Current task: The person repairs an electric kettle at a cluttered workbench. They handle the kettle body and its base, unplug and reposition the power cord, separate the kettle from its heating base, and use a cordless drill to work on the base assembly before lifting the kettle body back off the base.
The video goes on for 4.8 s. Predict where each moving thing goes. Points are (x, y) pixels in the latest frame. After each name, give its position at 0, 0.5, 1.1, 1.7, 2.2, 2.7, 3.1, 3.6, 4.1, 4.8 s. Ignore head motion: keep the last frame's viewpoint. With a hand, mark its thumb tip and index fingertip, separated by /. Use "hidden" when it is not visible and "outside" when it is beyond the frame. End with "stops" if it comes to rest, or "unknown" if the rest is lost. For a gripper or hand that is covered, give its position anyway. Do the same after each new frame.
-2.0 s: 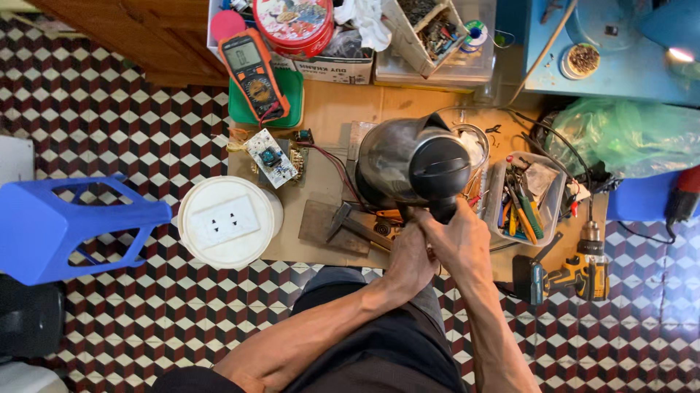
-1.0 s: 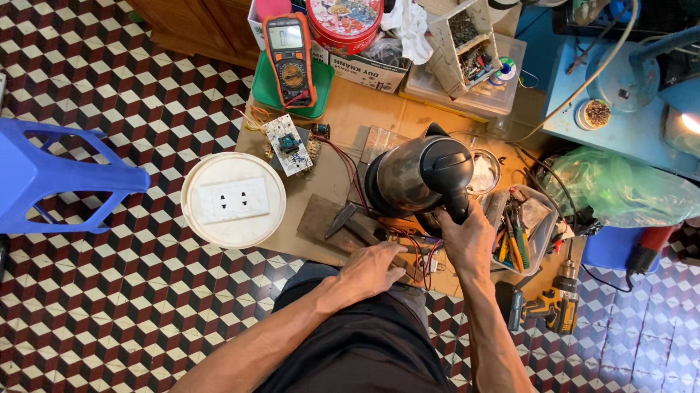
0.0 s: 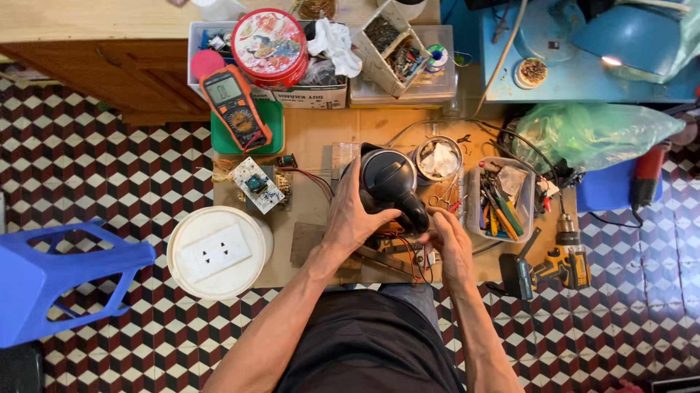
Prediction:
right hand: (438, 216)/(428, 208) (425, 214)/(416, 214) stops

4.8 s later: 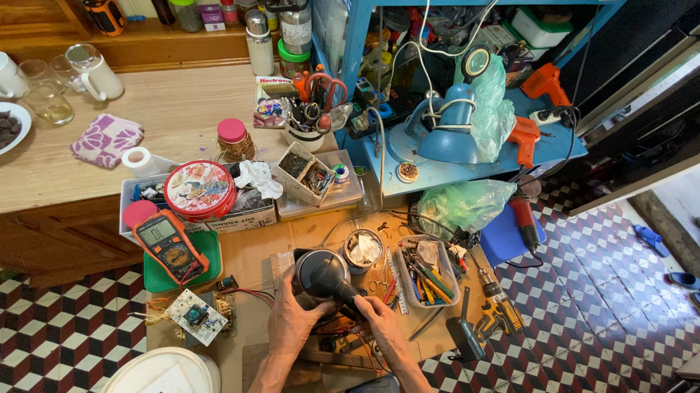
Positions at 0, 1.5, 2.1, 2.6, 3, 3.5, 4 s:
steel electric kettle with black lid: (320, 276) (321, 275) (316, 271) (307, 273) (302, 273) (306, 274) (310, 273)
left hand: (334, 305)/(296, 266) (331, 305)/(292, 264) (326, 294)/(287, 259) (273, 294)/(251, 270) (292, 374)/(274, 363) (328, 325)/(321, 314) (346, 288)/(339, 288)
right hand: (361, 298)/(355, 303) (366, 303)/(360, 300) (361, 293)/(352, 295) (354, 286)/(345, 292) (351, 284)/(343, 287) (375, 307)/(371, 299) (348, 313)/(351, 284)

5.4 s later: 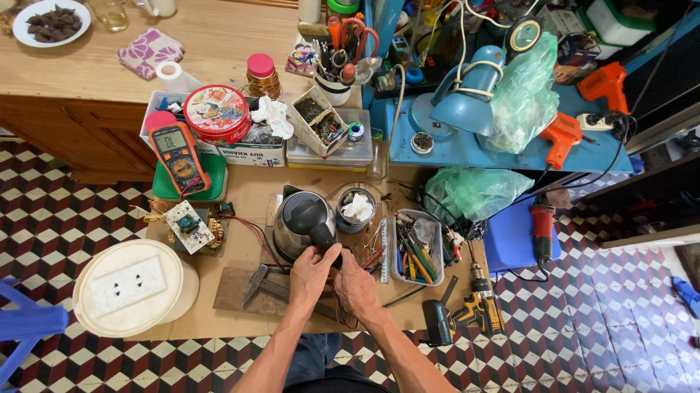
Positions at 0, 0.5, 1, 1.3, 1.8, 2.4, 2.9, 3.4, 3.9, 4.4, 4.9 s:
steel electric kettle with black lid: (303, 222) (303, 221) (300, 219) (299, 222) (302, 215) (264, 169) (243, 172) stops
beige power cord with plug: (399, 100) (399, 100) (399, 100) (399, 100) (399, 100) (399, 100) (399, 100) (399, 100) (399, 100) (405, 124) (409, 120)
left hand: (335, 247)/(334, 254) (338, 247)/(333, 256) (327, 264)/(319, 256) (291, 297)/(296, 292) (268, 262)/(267, 273) (250, 240)/(258, 250) (256, 252)/(259, 259) (317, 234)/(320, 240) (374, 124)/(364, 114) (375, 100)/(378, 107) (382, 102)/(381, 109)
right hand: (339, 270)/(342, 253) (338, 268)/(343, 253) (333, 264)/(338, 253) (329, 266)/(340, 254) (337, 253)/(349, 246) (289, 205)/(300, 201) (272, 206)/(281, 184) (370, 230)/(368, 241) (389, 77)/(395, 70) (387, 105)/(391, 99) (391, 105)/(393, 102)

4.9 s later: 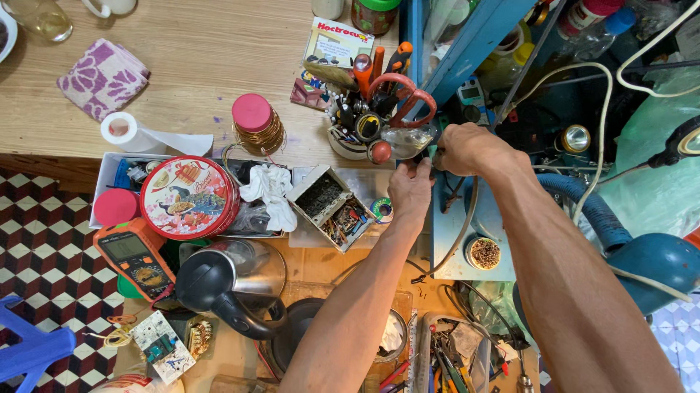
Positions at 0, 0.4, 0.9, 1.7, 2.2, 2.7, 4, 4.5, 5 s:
round black kettle base: (295, 333) (295, 333) (295, 333) (295, 333) (313, 335) (312, 337) outside outside outside
beige power cord with plug: (470, 207) (465, 202) (452, 187) outside (302, 391) (301, 363) outside outside outside
left hand: (429, 156)/(426, 160) (432, 159)/(426, 167) (434, 151)/(428, 159) (316, 383)/(320, 382) (273, 332)/(276, 310) (269, 318)/(277, 312) outside outside outside
right hand: (443, 165)/(446, 154) (443, 164)/(450, 157) (448, 135)/(451, 123) outside/(441, 338) (346, 350)/(350, 341) (345, 340)/(359, 341) outside outside outside

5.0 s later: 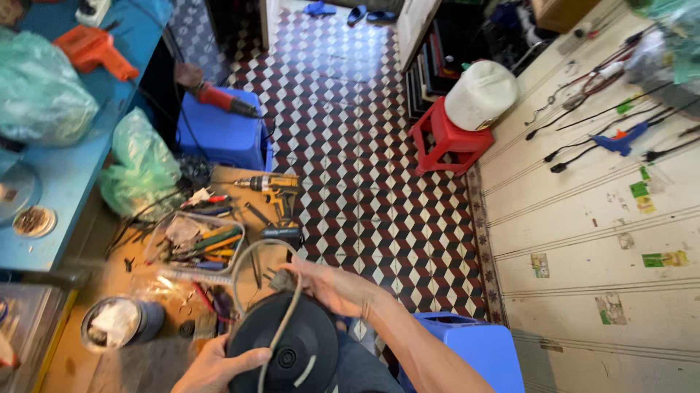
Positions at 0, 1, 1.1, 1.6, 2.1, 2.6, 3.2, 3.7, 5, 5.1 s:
round black kettle base: (284, 349) (465, 164) (464, 145) (478, 89) (456, 63) (462, 65) (453, 45) hidden hidden hidden
beige power cord with plug: (287, 306) (495, 168) (495, 152) (519, 87) (483, 65) (480, 63) (461, 42) hidden hidden hidden
left hand: (260, 352)/(264, 334) (444, 156)/(440, 162) (446, 137)/(442, 145) (462, 76)/(442, 85) (421, 83)/(406, 93) (418, 107)/(406, 119) (399, 68)/(404, 79) (346, 121)/(340, 102) outside outside
right hand: (293, 266)/(273, 274) (492, 166)/(475, 170) (489, 154)/(476, 158) (498, 103)/(493, 105) (469, 70)/(469, 77) (476, 69)/(473, 75) (415, 74)/(415, 85) (331, 116)/(315, 122) outside outside

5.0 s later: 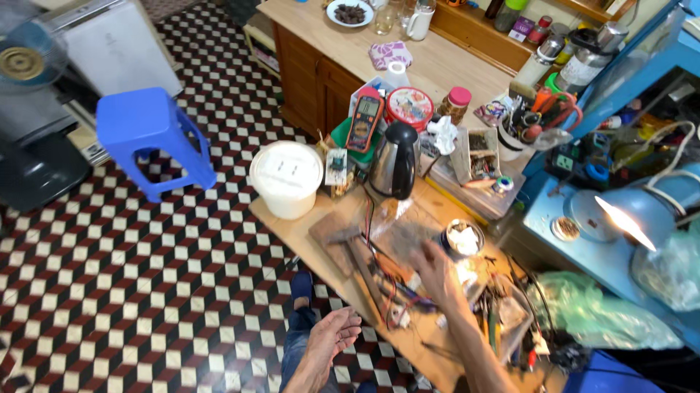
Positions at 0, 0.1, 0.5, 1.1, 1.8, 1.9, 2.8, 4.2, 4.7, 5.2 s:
steel electric kettle with black lid: (396, 159) (396, 159) (403, 164) (392, 232) (404, 243) (413, 231) (397, 252) (441, 240) (436, 244) (449, 247)
tin can stuffed with white tissue: (463, 239) (463, 239) (463, 239) (463, 239) (463, 239) (463, 239) (413, 178) (409, 184) stops
left hand: (343, 311)/(354, 309) (342, 287)/(352, 287) (328, 213)/(337, 225) (367, 196)/(372, 206) (407, 221)/(400, 209) (402, 223)/(397, 210) (369, 281)/(364, 244) (437, 254)/(441, 225) (433, 256)/(437, 240) (421, 279)/(429, 266)
right hand: (410, 250)/(416, 239) (408, 208)/(430, 194) (408, 189)/(417, 191) (423, 277)/(418, 278) (421, 293)/(405, 299) (448, 308)/(430, 320) (412, 195)/(408, 207) (415, 283)/(426, 294) (405, 283)/(420, 296) (421, 305)/(413, 292)

